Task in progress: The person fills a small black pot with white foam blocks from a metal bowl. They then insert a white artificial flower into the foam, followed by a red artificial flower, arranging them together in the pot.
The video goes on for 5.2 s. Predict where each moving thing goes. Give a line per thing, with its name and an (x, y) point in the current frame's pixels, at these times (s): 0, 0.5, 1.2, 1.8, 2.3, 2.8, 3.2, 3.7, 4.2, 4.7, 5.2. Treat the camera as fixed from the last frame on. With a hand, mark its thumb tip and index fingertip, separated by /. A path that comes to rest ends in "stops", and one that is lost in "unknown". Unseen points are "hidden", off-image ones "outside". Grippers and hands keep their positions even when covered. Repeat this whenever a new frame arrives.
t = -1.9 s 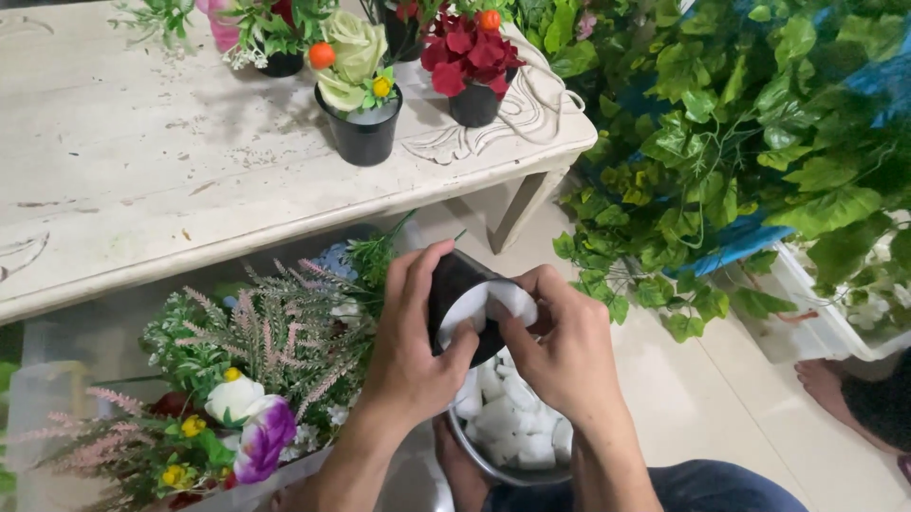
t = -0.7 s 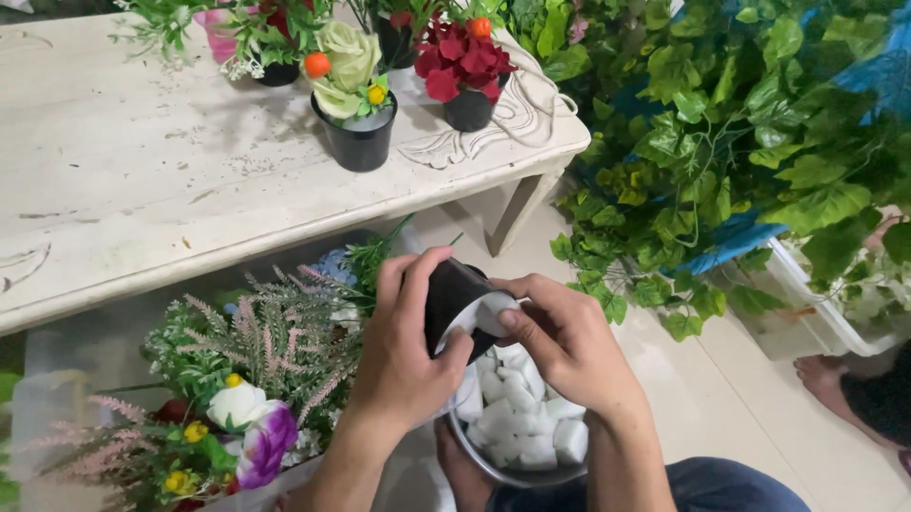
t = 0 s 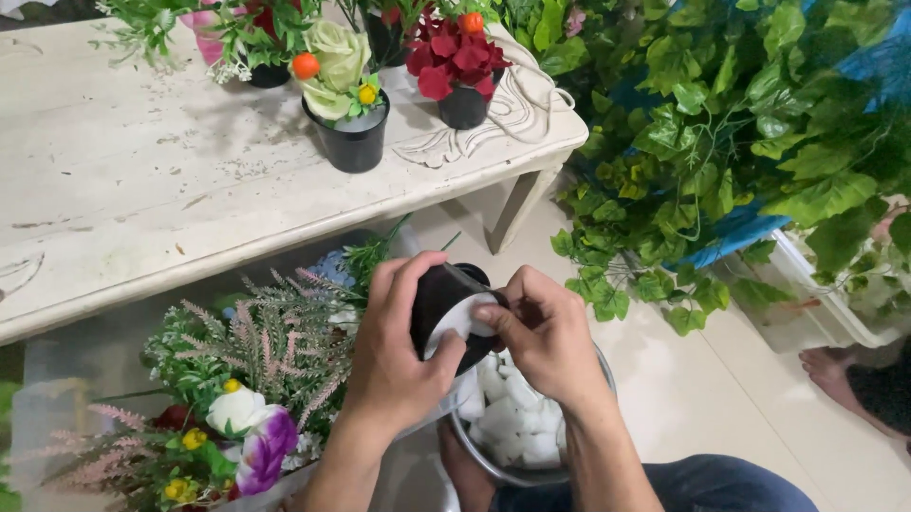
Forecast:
small black pot: (453, 313) (455, 313) (441, 309) (454, 316) (441, 315) (448, 314) (453, 321) (466, 327) (433, 309) (449, 301) (451, 277)
white foam block: (483, 316) (486, 318) (472, 314) (471, 316) (471, 317) (475, 313) (473, 307) (470, 300) (466, 293) (467, 265) (451, 227)
left hand: (450, 335)/(446, 264) (457, 342)/(451, 266) (435, 333)/(441, 259) (454, 347)/(458, 272) (430, 340)/(443, 263) (445, 332)/(439, 268) (454, 346)/(456, 281) (473, 356)/(462, 279) (426, 322)/(421, 259) (450, 307)/(402, 268) (436, 277)/(411, 233)
right hand: (477, 305)/(520, 325) (485, 325)/(509, 322) (470, 336)/(486, 309) (489, 335)/(493, 312) (479, 324)/(477, 319) (476, 309)/(488, 314) (479, 337)/(500, 323) (480, 333)/(479, 327) (464, 306)/(482, 318) (468, 340)/(484, 247) (471, 347)/(459, 218)

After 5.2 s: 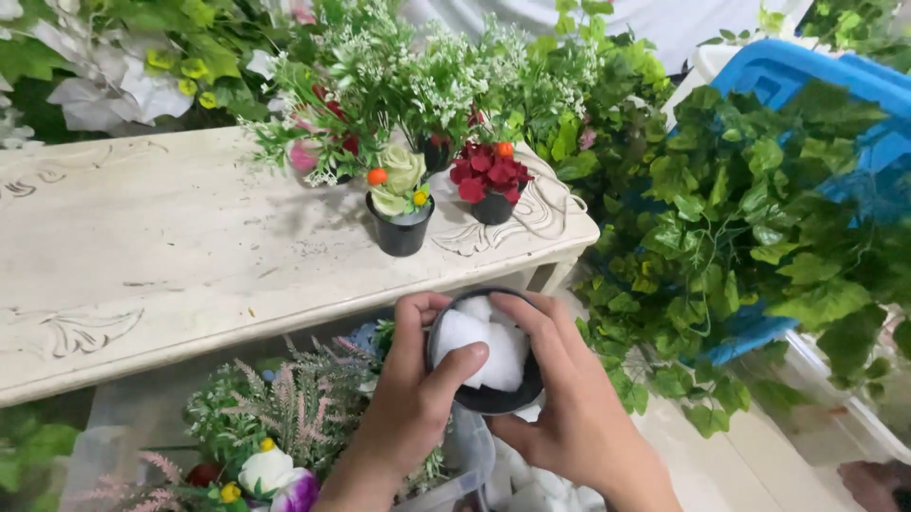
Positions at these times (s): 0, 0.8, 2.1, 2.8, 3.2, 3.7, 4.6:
small black pot: (485, 350) (384, 321) (355, 323) (309, 319) (286, 317) (298, 316) (273, 329)
white foam block: (487, 309) (397, 297) (345, 300) (295, 294) (268, 292) (282, 291) (254, 302)
green leafy artificial sprig: (414, 331) (414, 331) (414, 331) (405, 399) (380, 377) (286, 455) (268, 446)
left hand: (474, 349)/(453, 311) (376, 285)/(394, 298) (351, 321)/(360, 301) (318, 306)/(315, 297) (283, 317)/(308, 289) (294, 319)/(310, 287) (269, 331)/(282, 301)
right hand: (499, 412)/(495, 302) (377, 371)/(403, 300) (358, 375)/(363, 307) (444, 377)/(434, 373) (438, 339)/(441, 341) (380, 457)/(357, 445) (391, 347)/(394, 357)

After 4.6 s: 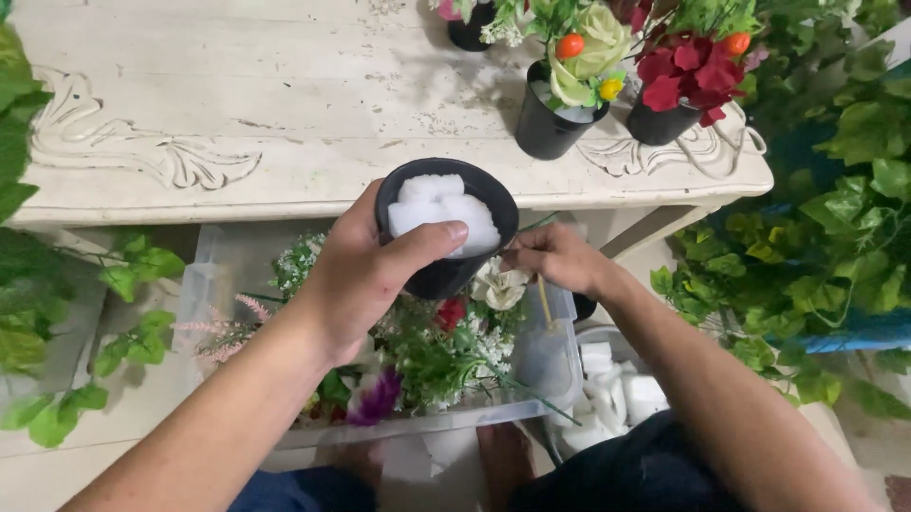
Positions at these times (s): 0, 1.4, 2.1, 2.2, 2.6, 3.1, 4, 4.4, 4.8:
small black pot: (447, 225) (462, 232) (462, 219) (468, 219) (452, 215) (449, 223) (423, 224) (425, 229) (428, 229)
white foam block: (431, 188) (453, 195) (454, 181) (459, 181) (440, 179) (434, 186) (408, 186) (409, 192) (413, 194)
white artificial rose: (380, 340) (380, 340) (380, 340) (380, 340) (380, 340) (366, 370) (488, 263) (485, 272) (486, 264)
purple artificial flower: (374, 395) (374, 395) (374, 395) (374, 395) (374, 395) (361, 397) (493, 331) (517, 337) (531, 340)
green leafy artificial sprig: (431, 356) (459, 352) (421, 315) (421, 315) (421, 315) hidden hidden hidden hidden
left hand: (460, 230)/(449, 191) (474, 227)/(466, 204) (471, 223)/(458, 185) (480, 222)/(467, 188) (466, 217)/(460, 189) (461, 224)/(457, 194) (435, 214)/(421, 187) (441, 221)/(422, 196) (448, 220)/(427, 198)
right hand: (506, 262)/(505, 273) (518, 340)/(504, 343) (491, 272)/(485, 270) (490, 263)/(483, 261) (490, 277)/(481, 281) (360, 398)/(351, 367) (515, 282)/(505, 284) (496, 291)/(500, 286) (475, 294)/(504, 271)

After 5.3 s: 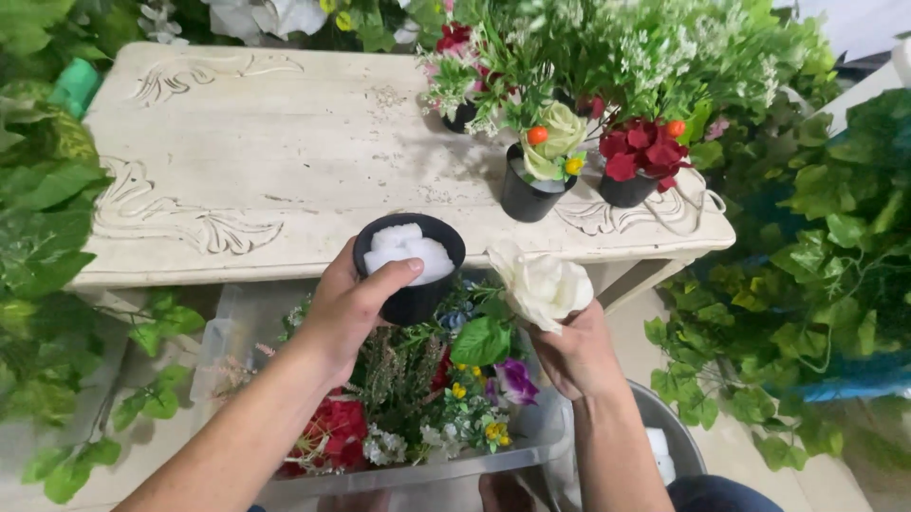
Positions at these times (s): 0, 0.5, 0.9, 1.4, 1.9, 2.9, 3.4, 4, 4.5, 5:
small black pot: (408, 266) (456, 299) (500, 355) (499, 341) (483, 325) (490, 344) (499, 353) (494, 339) (479, 345) (474, 340)
white foam block: (396, 236) (444, 264) (510, 326) (516, 311) (503, 293) (510, 318) (519, 331) (515, 312) (504, 318) (501, 312)
white artificial rose: (544, 289) (595, 158) (628, 181) (579, 216) (573, 190) (584, 198) (575, 214) (576, 219) (562, 242) hidden
left hand: (428, 261)/(408, 244) (473, 293)/(471, 278) (483, 338)/(502, 321) (463, 334)/(499, 300) (445, 312)/(486, 298) (449, 334)/(488, 328) (459, 346)/(499, 334) (455, 329)/(498, 327) (439, 320)/(486, 326) (436, 315)/(476, 324)
right hand: (515, 320)/(531, 266) (568, 229)/(550, 225) (578, 243)/(571, 251) (535, 282)/(524, 271) (534, 305)/(516, 270) (521, 307)/(514, 300) (524, 300)/(552, 314) (525, 297)/(532, 294) (546, 338)/(504, 299) (534, 328)/(509, 301)

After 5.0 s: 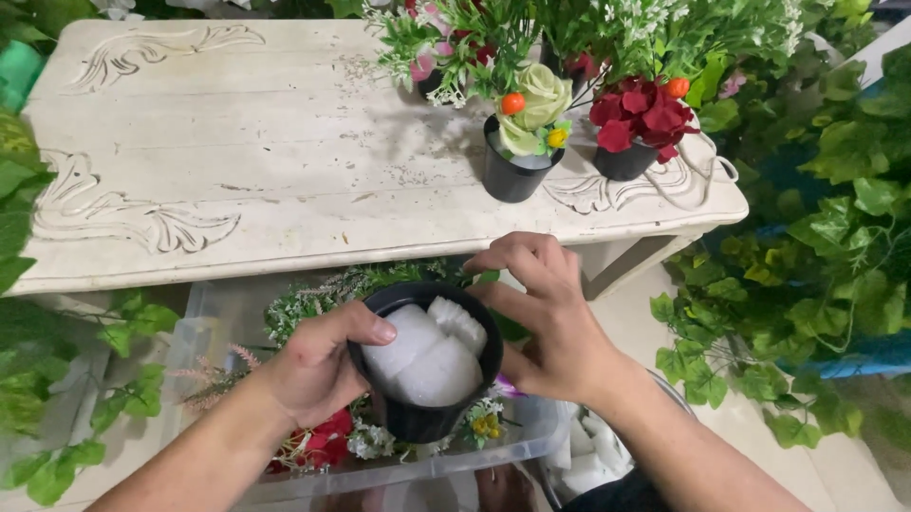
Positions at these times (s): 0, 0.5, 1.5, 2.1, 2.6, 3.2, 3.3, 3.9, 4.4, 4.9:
small black pot: (424, 358) (417, 344) (429, 207) (431, 198) (417, 196) stops
white foam block: (457, 323) (448, 308) (413, 183) (413, 175) stops
white artificial rose: hidden hidden (490, 340) (490, 317) (473, 363) (477, 373) (495, 370) (483, 277) (472, 190) (455, 208)
left hand: (387, 326)/(439, 331) (380, 317)/(435, 318) (447, 213)/(402, 195) (429, 209)/(377, 176) (492, 296)/(495, 276) (469, 271)/(468, 290) (437, 246)/(434, 257) (466, 314)/(459, 325) (457, 280)/(460, 279) (469, 282)/(473, 278)
right hand: (502, 335)/(472, 306) (494, 310)/(486, 302) (466, 297)/(456, 288) (477, 273)/(471, 265) (477, 311)/(473, 306) (462, 332)/(454, 323) (457, 348)/(456, 340) (480, 300)/(485, 262) (469, 299)/(466, 278) (478, 291)/(485, 276)

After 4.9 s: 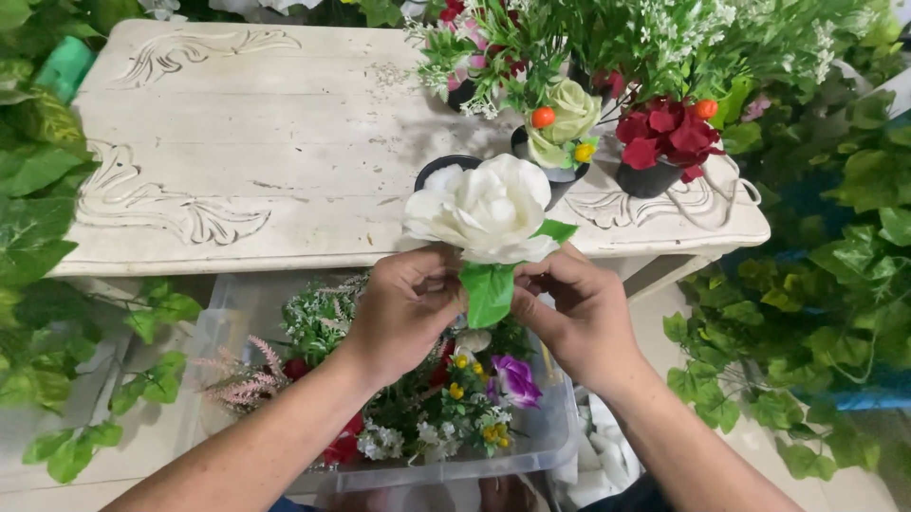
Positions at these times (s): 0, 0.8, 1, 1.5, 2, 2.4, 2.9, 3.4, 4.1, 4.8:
white artificial rose: (484, 210) (514, 226) (524, 223) (539, 240) (555, 245) (540, 243) (506, 245) (508, 222) (521, 220) (544, 223)
left hand: (493, 283)/(497, 280) (506, 295)/(499, 293) (513, 286)/(507, 286) (505, 288)/(504, 287) (503, 290)/(499, 283) (498, 284)/(500, 281) (492, 296)/(507, 297) (511, 296)/(513, 308) (508, 285)/(510, 297) (516, 283)/(514, 291)
right hand: (500, 293)/(508, 279) (496, 280)/(504, 254) (497, 285)/(508, 247) (514, 270)/(525, 242) (513, 298)/(537, 236) (512, 291)/(523, 239) (498, 294)/(504, 270) (490, 295)/(490, 284) (501, 281)/(502, 256) (508, 267)/(510, 236)

